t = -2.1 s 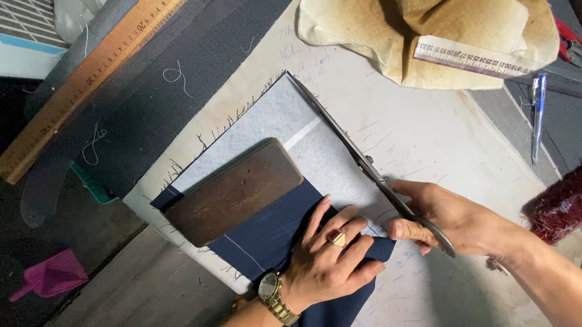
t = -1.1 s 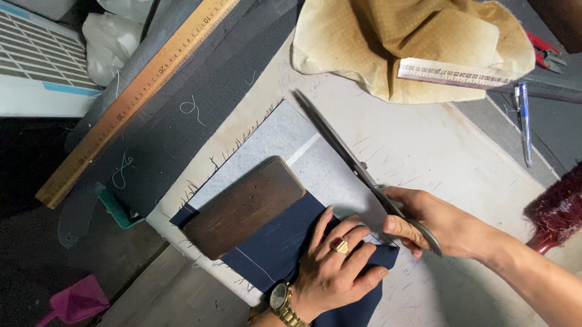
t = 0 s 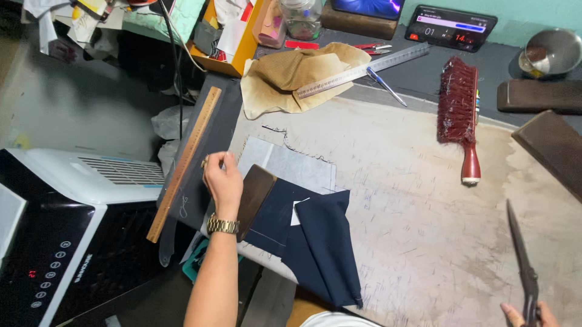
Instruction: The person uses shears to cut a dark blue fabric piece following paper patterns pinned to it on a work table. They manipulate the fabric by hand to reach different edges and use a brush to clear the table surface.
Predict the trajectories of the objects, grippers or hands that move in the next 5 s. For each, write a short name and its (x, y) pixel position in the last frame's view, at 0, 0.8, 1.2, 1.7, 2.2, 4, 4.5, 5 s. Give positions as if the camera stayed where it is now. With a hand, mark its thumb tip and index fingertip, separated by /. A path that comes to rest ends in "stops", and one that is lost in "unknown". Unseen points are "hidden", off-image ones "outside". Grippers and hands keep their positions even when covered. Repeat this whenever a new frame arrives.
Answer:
dark blue fabric piece with white patches: (305, 218) (305, 218) (298, 209) (301, 206) (310, 228) hidden hidden (507, 311)
dark brown rectangular weight block: (253, 198) (253, 198) (249, 196) (215, 179) (229, 115) stops
red hand brush: (459, 116) (459, 116) (459, 116) (459, 116) (459, 116) (459, 116) (480, 102) (434, 141)
left hand: (233, 154)/(235, 156) (160, 183)/(154, 178) (253, 218)/(231, 194) (211, 203)/(193, 183) (208, 197)/(199, 192) (468, 146)/(462, 139) (529, 145)/(516, 123) (420, 191)/(432, 179)

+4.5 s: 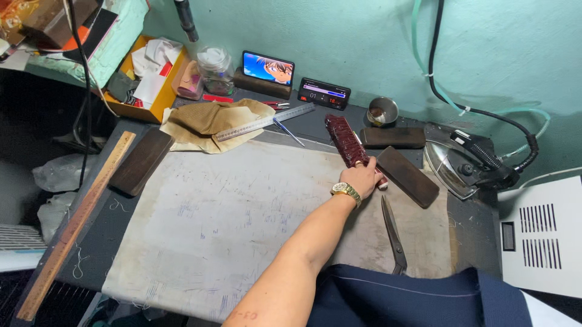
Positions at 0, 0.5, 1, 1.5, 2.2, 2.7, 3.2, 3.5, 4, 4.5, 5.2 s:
large metal tailor's shears: (395, 240) (395, 240) (395, 240) (395, 240) (399, 251) (403, 258) (420, 254) (465, 272) (455, 280) stops
dark blue fabric piece with white patches: hidden (397, 306) (388, 281) (434, 200) (380, 174) (270, 242) (288, 248) (279, 244) (316, 258) (319, 259) (306, 249)
red hand brush: (351, 148) (327, 177) (94, 261) (221, 142) (217, 156) stops
left hand: (381, 173)/(372, 160) (320, 213)/(327, 203) (139, 290)/(140, 277) (205, 172)/(198, 145) (123, 210)/(142, 192) (123, 237)/(109, 227) (191, 234)/(184, 222) (169, 266)/(161, 255) (146, 265)/(137, 254) (168, 226)/(162, 235) (167, 234)/(141, 244)

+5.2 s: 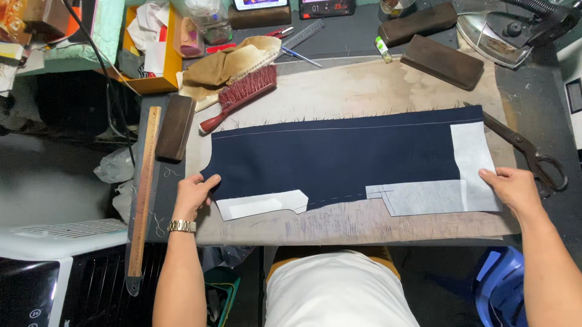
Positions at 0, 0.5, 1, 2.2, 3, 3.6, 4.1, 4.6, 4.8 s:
left hand: (220, 176)/(201, 188) (211, 182)/(208, 188) (276, 167)/(282, 154) (254, 195)/(260, 184) (251, 200)/(254, 190) (250, 187)/(246, 175) (239, 157)/(236, 146) (262, 147)/(259, 141) (262, 151)/(260, 147)
right hand: (480, 170)/(487, 182) (480, 183)/(488, 188) (453, 160)/(457, 151) (389, 186)/(391, 178) (386, 195)/(389, 190) (380, 192)/(381, 188) (406, 179)/(409, 170) stops

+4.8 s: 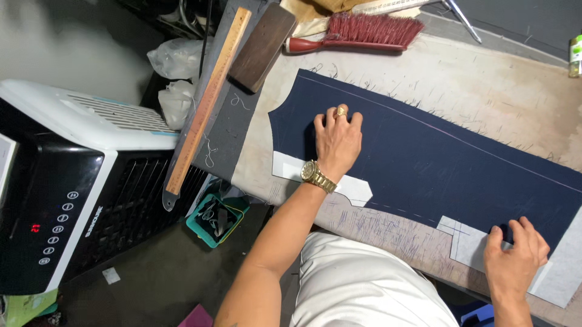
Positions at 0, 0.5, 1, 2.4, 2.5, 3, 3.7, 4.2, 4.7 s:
left hand: (353, 130)/(354, 124) (317, 144)/(325, 129) (350, 159)/(353, 146) (444, 220)/(463, 222) (444, 217)/(460, 219) (490, 246)/(511, 247) (518, 274)/(542, 274) (577, 303)/outside outside
right hand: (497, 230)/(509, 223) (486, 234)/(499, 226) (506, 247)/(517, 241) (524, 251)/(534, 252) (524, 255)/(535, 254) outside outside outside outside

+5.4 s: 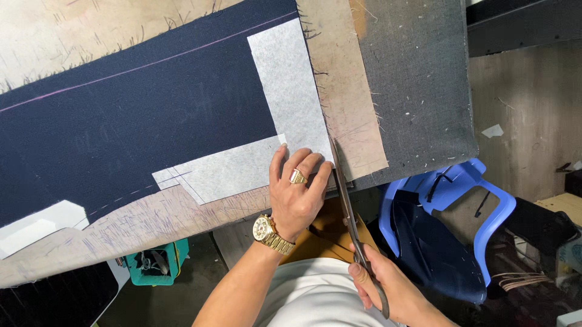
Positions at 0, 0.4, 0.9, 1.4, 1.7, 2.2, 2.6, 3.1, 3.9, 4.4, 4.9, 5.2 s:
large metal tailor's shears: (355, 234) (354, 231) (349, 218) (349, 214) (345, 196) (343, 190) (340, 173) (338, 169) (333, 139) (330, 118) (328, 113) (324, 95)
right hand: (349, 266)/(344, 252) (350, 265)/(344, 262) (344, 255)/(339, 245) (349, 259)/(341, 244) (341, 245)/(338, 223) (343, 241)/(337, 228) (336, 225)/(334, 211) (332, 220)/(332, 212) (325, 193)/(327, 195) (322, 175)/(326, 173) (320, 168)/(324, 171) (316, 153)/(326, 157)

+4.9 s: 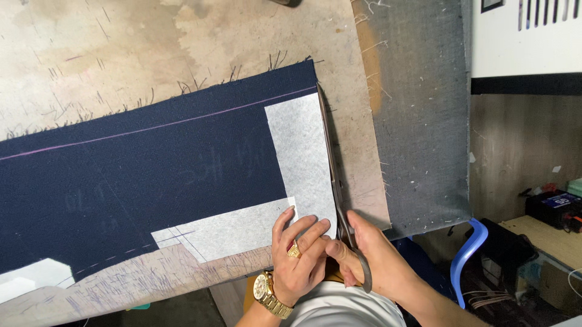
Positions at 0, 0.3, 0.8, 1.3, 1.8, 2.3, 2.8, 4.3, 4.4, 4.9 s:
large metal tailor's shears: (339, 193) (336, 175) (335, 175) (377, 166) (369, 144) (439, 152) (456, 66) (439, 38) (440, 38) (472, 45)
left hand: (323, 247)/(327, 239) (322, 246)/(328, 236) (322, 247)/(326, 239) (307, 252)/(312, 248) (311, 248)/(315, 249) (324, 226)/(331, 212) (301, 147)/(309, 134) (304, 138)/(310, 130) (304, 137)/(310, 128) (316, 78)/(292, 70)
right hand: (328, 246)/(327, 236) (323, 228)/(330, 223) (323, 227)/(331, 223) (338, 216)/(351, 201) (367, 179)/(383, 165) (451, 204)/(440, 191) (523, 96)/(478, 86) (498, 68)/(463, 51) (515, 69)/(466, 49) outside/(499, 70)

